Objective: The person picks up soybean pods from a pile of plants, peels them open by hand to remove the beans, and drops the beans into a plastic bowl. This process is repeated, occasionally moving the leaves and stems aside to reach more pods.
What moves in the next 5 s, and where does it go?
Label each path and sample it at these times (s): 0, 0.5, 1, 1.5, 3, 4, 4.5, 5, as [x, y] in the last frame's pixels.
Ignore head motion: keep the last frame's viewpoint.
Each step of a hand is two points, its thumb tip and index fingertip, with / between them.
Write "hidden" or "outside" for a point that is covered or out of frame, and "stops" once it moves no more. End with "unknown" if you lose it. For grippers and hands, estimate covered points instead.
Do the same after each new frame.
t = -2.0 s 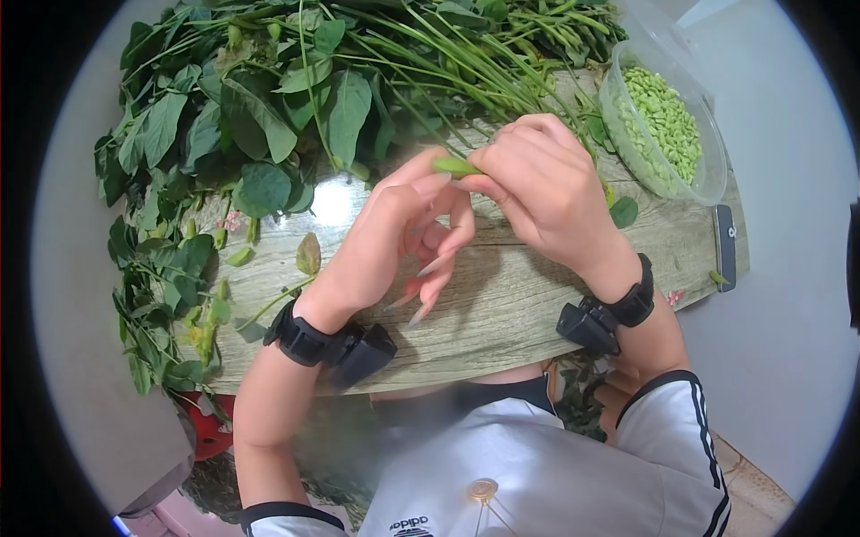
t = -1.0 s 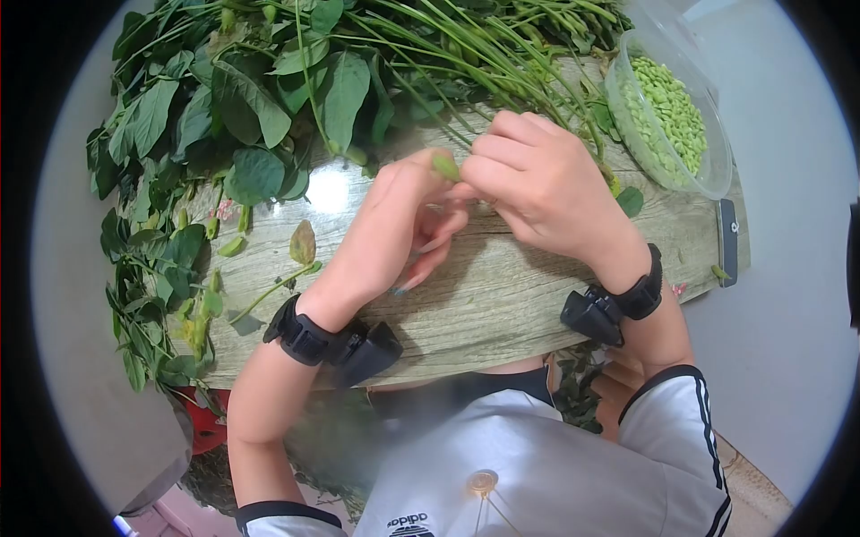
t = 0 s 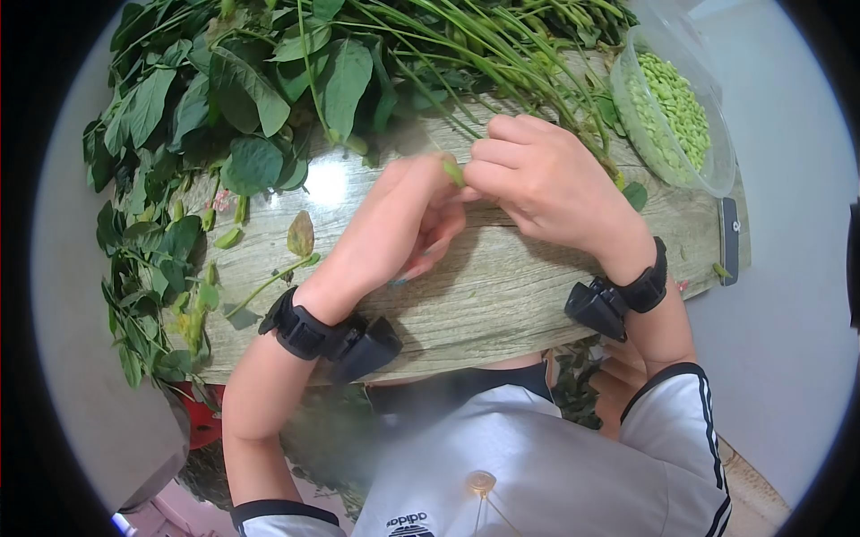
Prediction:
green soybean pod: [453, 172] [448, 148] [453, 140] [440, 146] hidden hidden hidden hidden
green soybean pod: hidden hidden hidden hidden hidden hidden [597, 99] [498, 121]
left hand: [442, 161]/[452, 209] [444, 158]/[461, 177] [455, 149]/[458, 189] [449, 147]/[445, 193] [500, 196]/[452, 226] [540, 30]/outside [601, 61]/[563, 62] [463, 128]/[490, 160]
right hand: [478, 195]/[484, 186] [465, 148]/[457, 181] [471, 143]/[472, 164] [657, 116]/[604, 143] [725, 52]/[683, 15] [568, 20]/outside [633, 93]/[608, 34] [500, 126]/[468, 99]

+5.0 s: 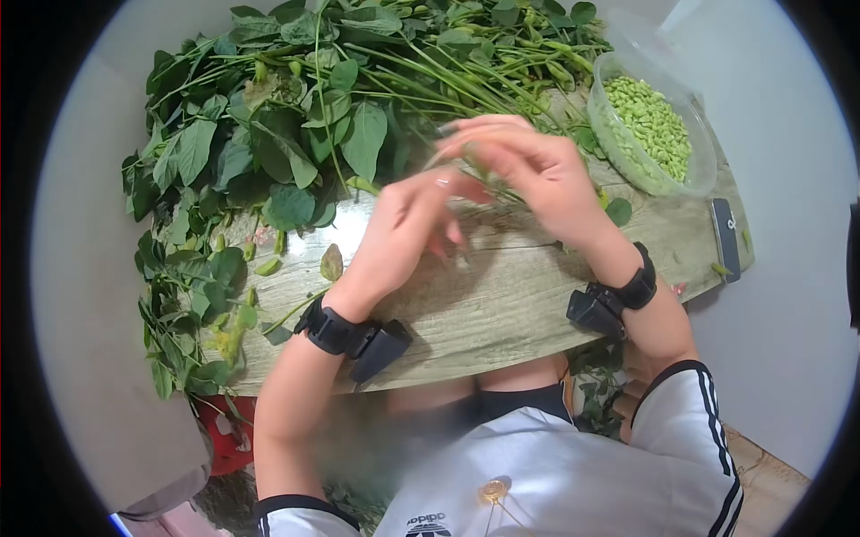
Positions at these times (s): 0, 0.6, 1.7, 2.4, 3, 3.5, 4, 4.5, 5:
green soybean pod: [473, 161] [463, 179] [451, 185] [441, 186] [453, 177] hidden hidden hidden hidden
left hand: [448, 169]/[476, 192] [430, 164]/[435, 209] [433, 179]/[470, 192] [439, 196]/[454, 217] [452, 175]/[458, 210] [443, 183]/[451, 218] [463, 199]/[447, 251] [439, 213]/[450, 223] [469, 132]/[489, 187]
right hand: [474, 164]/[451, 147] [464, 204]/[464, 165] [468, 203]/[459, 172] [455, 192]/[460, 194] [466, 165]/[463, 186] [459, 193]/[466, 192] [468, 213]/[474, 200] [782, 155]/[813, 189] [751, 210]/[708, 297]

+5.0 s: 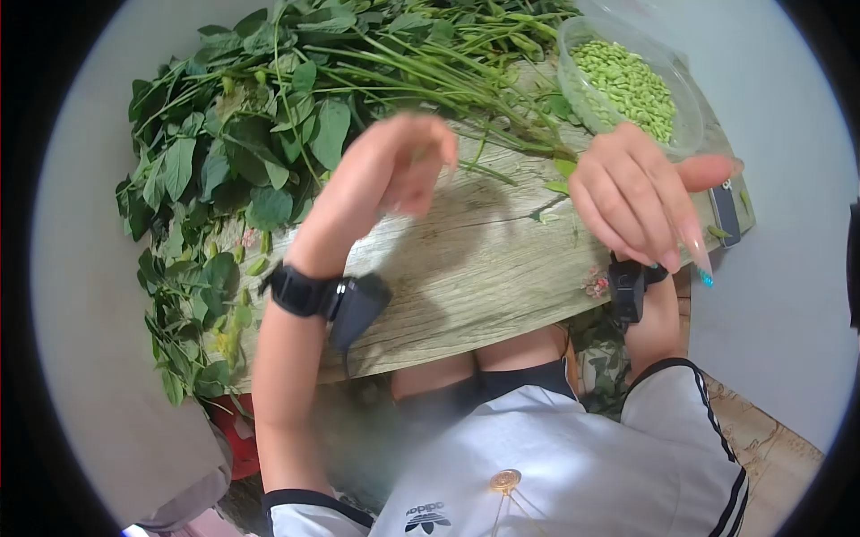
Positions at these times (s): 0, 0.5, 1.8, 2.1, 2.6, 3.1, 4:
green soybean pod: hidden hidden hidden hidden [523, 15] [429, 130] [397, 159]
left hand: [417, 112]/[444, 163] [475, 19]/outside [516, 63]/[509, 25] [516, 65]/[510, 23] [523, 55]/[512, 24] [387, 108]/[417, 177] [377, 151]/[396, 196]
right hand: [730, 156]/[689, 258] [696, 60]/[673, 102] [535, 23]/[543, 6] [527, 29]/[539, 10] [534, 8]/outside [440, 130]/[427, 86] [413, 169]/[406, 156]

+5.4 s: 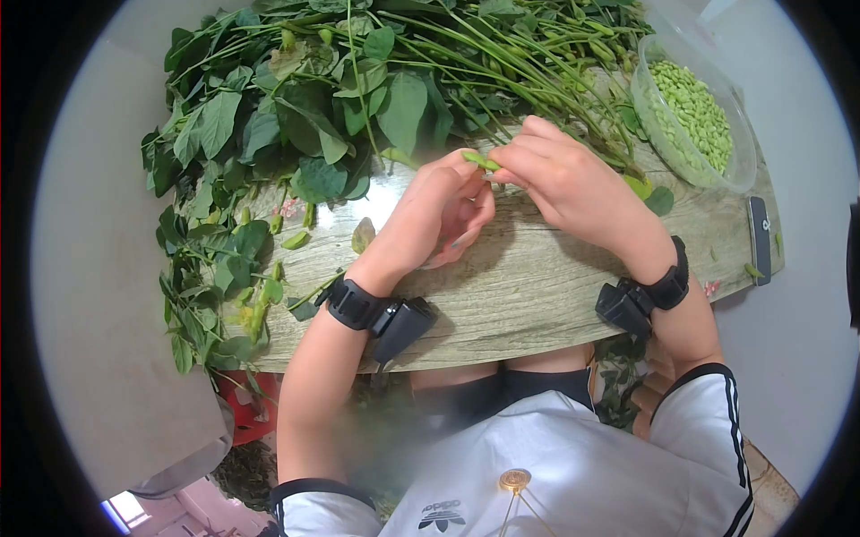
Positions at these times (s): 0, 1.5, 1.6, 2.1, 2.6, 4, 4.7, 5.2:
green soybean pod: [480, 161] [479, 175] [481, 167] [502, 134] [525, 99] [494, 164] [488, 155] [495, 144]
left hand: [468, 159]/[494, 180] [458, 161]/[469, 188] [468, 154]/[480, 185] [500, 46]/[515, 74] outside/[617, 6] [483, 148]/[490, 174] [468, 131]/[492, 170] [484, 150]/[486, 171]
right hand: [507, 180]/[498, 161] [483, 155]/[488, 177] [483, 151]/[488, 175] [525, 107]/[515, 135] [541, 106]/[522, 132] [504, 135]/[509, 184] [505, 155]/[504, 186] [492, 164]/[535, 157]

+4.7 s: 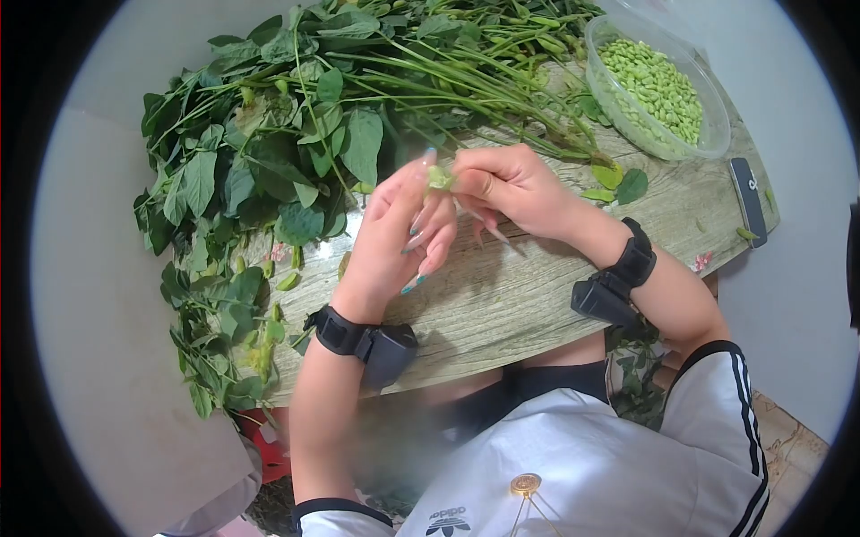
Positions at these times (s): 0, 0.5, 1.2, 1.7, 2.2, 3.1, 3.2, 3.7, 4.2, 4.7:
green soybean pod: [439, 177] [444, 166] [452, 175] [452, 149] [450, 183] [422, 194] [417, 196] [444, 172] [457, 181] [450, 171]
left hand: [416, 159]/[446, 191] [435, 173]/[443, 192] [423, 161]/[440, 199] [423, 160]/[443, 182] [454, 179]/[465, 200] [436, 169]/[460, 199] [435, 170]/[461, 194] [430, 172]/[446, 196] [442, 178]/[449, 206] [426, 171]/[446, 199]
right hand: [453, 174]/[461, 203] [439, 187]/[484, 170] [542, 54]/[535, 63] [495, 111]/[485, 120] [466, 151]/[473, 192] [447, 166]/[482, 152] [442, 171]/[486, 156] [445, 183]/[454, 190] [460, 179]/[470, 201] [666, 48]/[632, 34]

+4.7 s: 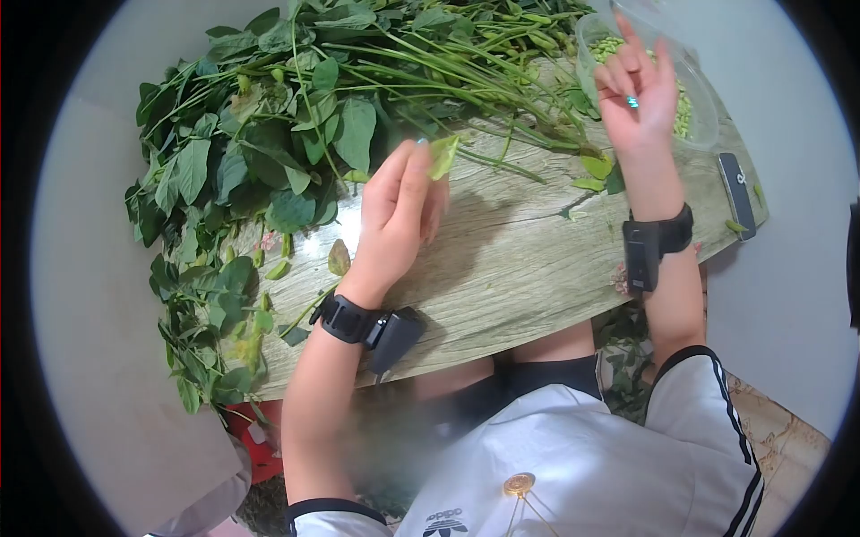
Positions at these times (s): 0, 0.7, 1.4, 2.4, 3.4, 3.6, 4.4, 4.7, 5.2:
left hand: [419, 153]/[437, 183] [409, 148]/[442, 165] [437, 160]/[459, 174] [444, 165]/[466, 180] [445, 166]/[465, 177] [446, 168]/[465, 180] [454, 171]/[468, 173] [442, 162]/[454, 195] [441, 173]/[462, 187]

